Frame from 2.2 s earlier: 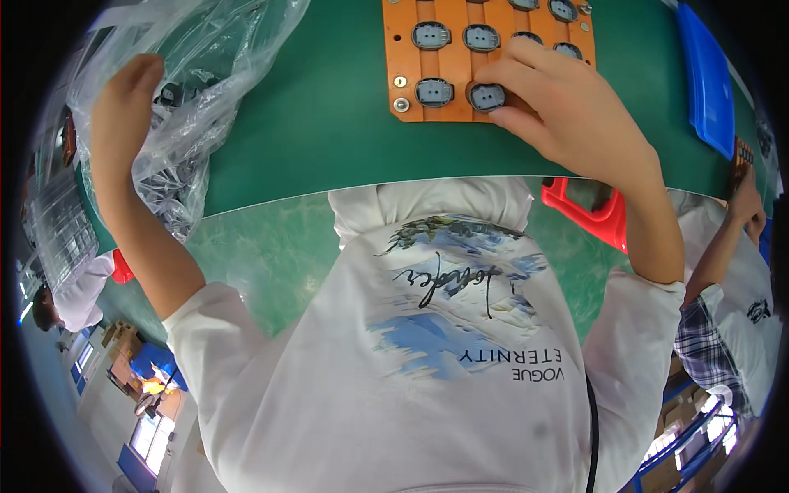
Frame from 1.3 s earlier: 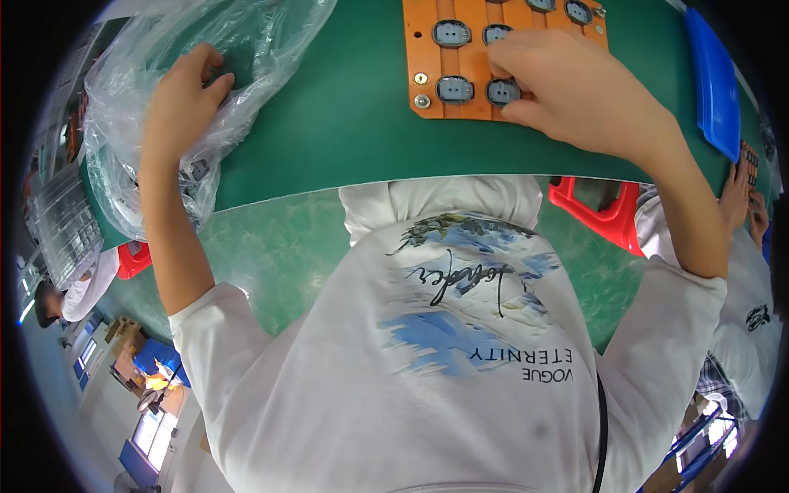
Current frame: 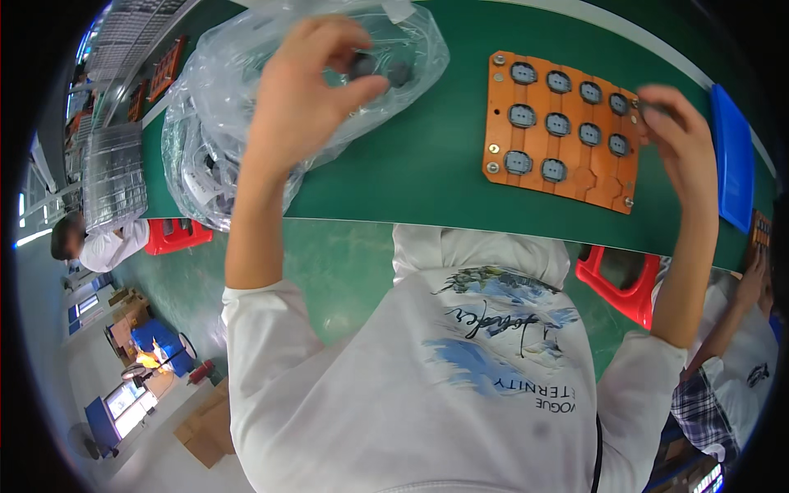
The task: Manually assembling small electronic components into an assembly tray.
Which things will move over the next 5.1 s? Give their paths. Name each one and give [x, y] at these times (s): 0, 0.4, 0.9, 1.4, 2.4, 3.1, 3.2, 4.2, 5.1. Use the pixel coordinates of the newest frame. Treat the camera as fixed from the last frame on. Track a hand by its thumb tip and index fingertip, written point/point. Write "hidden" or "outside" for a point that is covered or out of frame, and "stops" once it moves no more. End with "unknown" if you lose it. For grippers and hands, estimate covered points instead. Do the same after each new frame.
gray round component: [360, 65] [483, 114] [596, 193] [590, 182] stops
gray round component: [652, 112] [653, 191] [646, 187] [647, 180] [638, 183] [610, 188] [612, 188] [618, 193] [613, 186]
clear plastic bag of parts: [265, 105] [265, 105] [265, 105] [265, 105] [265, 105] [263, 104] [265, 103] [295, 91] [295, 91]
left hand: [380, 83]/[370, 48] [598, 207]/[614, 194] [570, 196]/[602, 180] [566, 189]/[596, 176] [445, 66]/[452, 49] [368, 50]/[371, 37] [371, 48]/[374, 38] [354, 41]/[369, 43] [409, 51]/[407, 39]
right hand: [649, 111]/[637, 94] [650, 190]/[656, 175] [646, 204]/[653, 179] [650, 204]/[658, 161] [638, 197]/[638, 166] [615, 202]/[617, 177] [617, 208]/[619, 177] [626, 207]/[630, 181] [596, 150]/[592, 120]

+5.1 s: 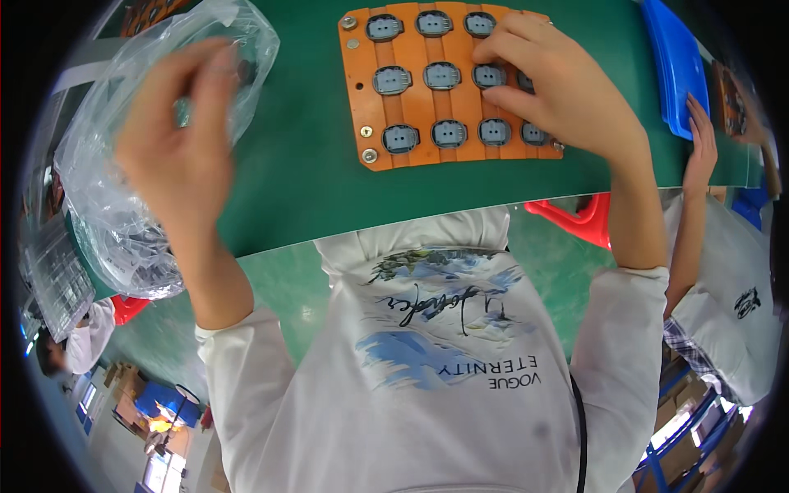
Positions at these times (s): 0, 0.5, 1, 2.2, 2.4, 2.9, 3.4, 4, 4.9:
gray round component: [489, 76] [566, 2] [491, 81] [486, 78] stops
gray round component: [392, 80] [385, 91] [277, 39] [330, 49] [381, 79] stops
gray round component: [441, 75] [441, 75] [441, 75] [441, 75] [441, 75] [441, 75] [459, 42] [458, 60] [441, 78]
left hand: [226, 67]/[222, 54] [377, 114]/[377, 76] [230, 56]/[324, 3] [310, 67]/[342, 26] [380, 99]/[383, 64] [387, 107]/[396, 72] [388, 99]/[392, 66] [384, 104]/[387, 76] [392, 97]/[390, 64]
right hand: [499, 92]/[486, 58] [612, 14]/outside [508, 94]/[497, 63] [500, 94]/[491, 62] [494, 95]/[489, 62] [499, 95]/[489, 62] [493, 49]/[469, 27] [463, 82]/[454, 41] [453, 102]/[447, 66]

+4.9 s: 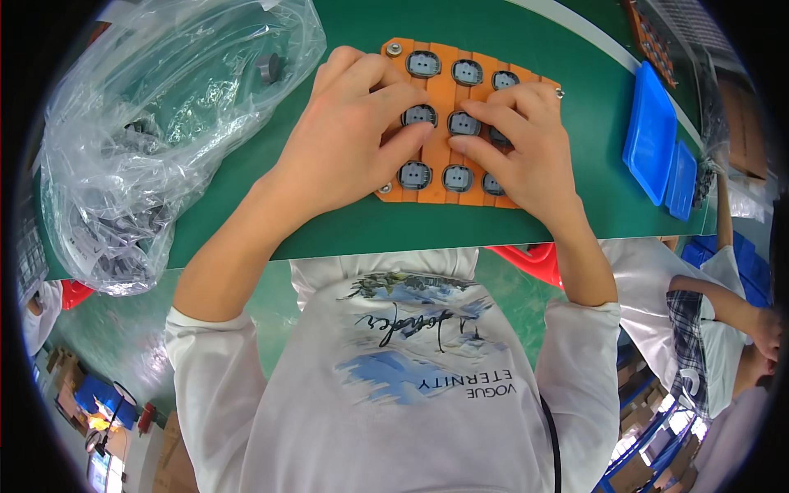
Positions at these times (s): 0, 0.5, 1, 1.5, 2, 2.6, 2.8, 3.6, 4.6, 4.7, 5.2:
gray round component: [423, 64] [397, 41] [356, 9] [428, 26] [419, 67] stops
gray round component: [466, 71] [466, 71] [466, 72] [579, 39] [471, 65] [466, 73] stops
left hand: [415, 129]/[423, 99] [436, 65]/[430, 52] outside/[383, 8] [412, 42]/[429, 13] [410, 83]/[426, 56] [400, 79]/[422, 56] [402, 78]/[425, 53] [407, 84]/[424, 56] [403, 81]/[403, 53] [403, 83]/[405, 53] [406, 84]/[412, 52]
right hand: [464, 145]/[469, 111] [462, 140]/[467, 100] [468, 82]/[465, 50] [604, 43]/[537, 13] [475, 81]/[471, 53] [473, 90]/[469, 59] [478, 88]/[476, 60] [515, 99]/[518, 67] [520, 98]/[521, 77] [514, 97]/[518, 75] [508, 103]/[514, 77]

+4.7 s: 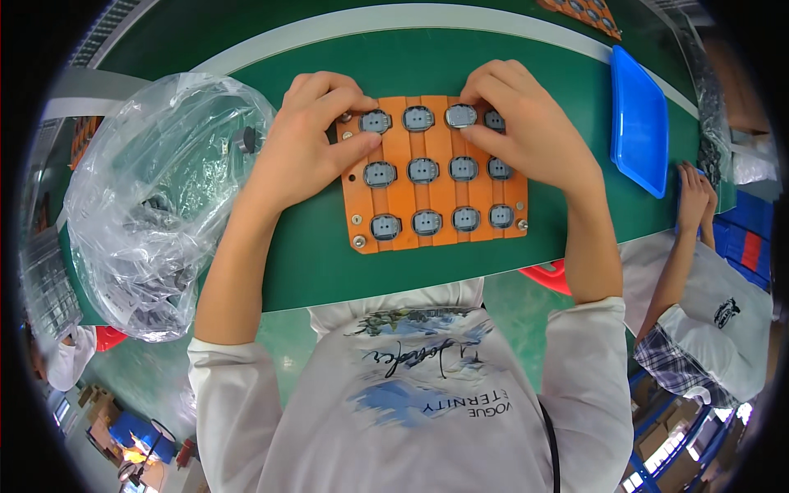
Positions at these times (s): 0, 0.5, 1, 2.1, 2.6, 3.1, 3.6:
gray round component: [494, 120] [494, 120] hidden [564, 115] [503, 120] [493, 115] [493, 112]
left hand: [367, 140]/[364, 111] [369, 141]/[369, 109] [379, 145]/[382, 102] [415, 217]/[420, 123] [420, 207]/[423, 117] [414, 200]/[418, 118] [420, 196]/[419, 113]
right hand: [476, 128]/[474, 105] [472, 135]/[473, 108] [468, 149]/[457, 100] [596, 125]/[549, 93] [506, 132]/[502, 104] [496, 126]/[493, 102] [495, 116]/[488, 94]

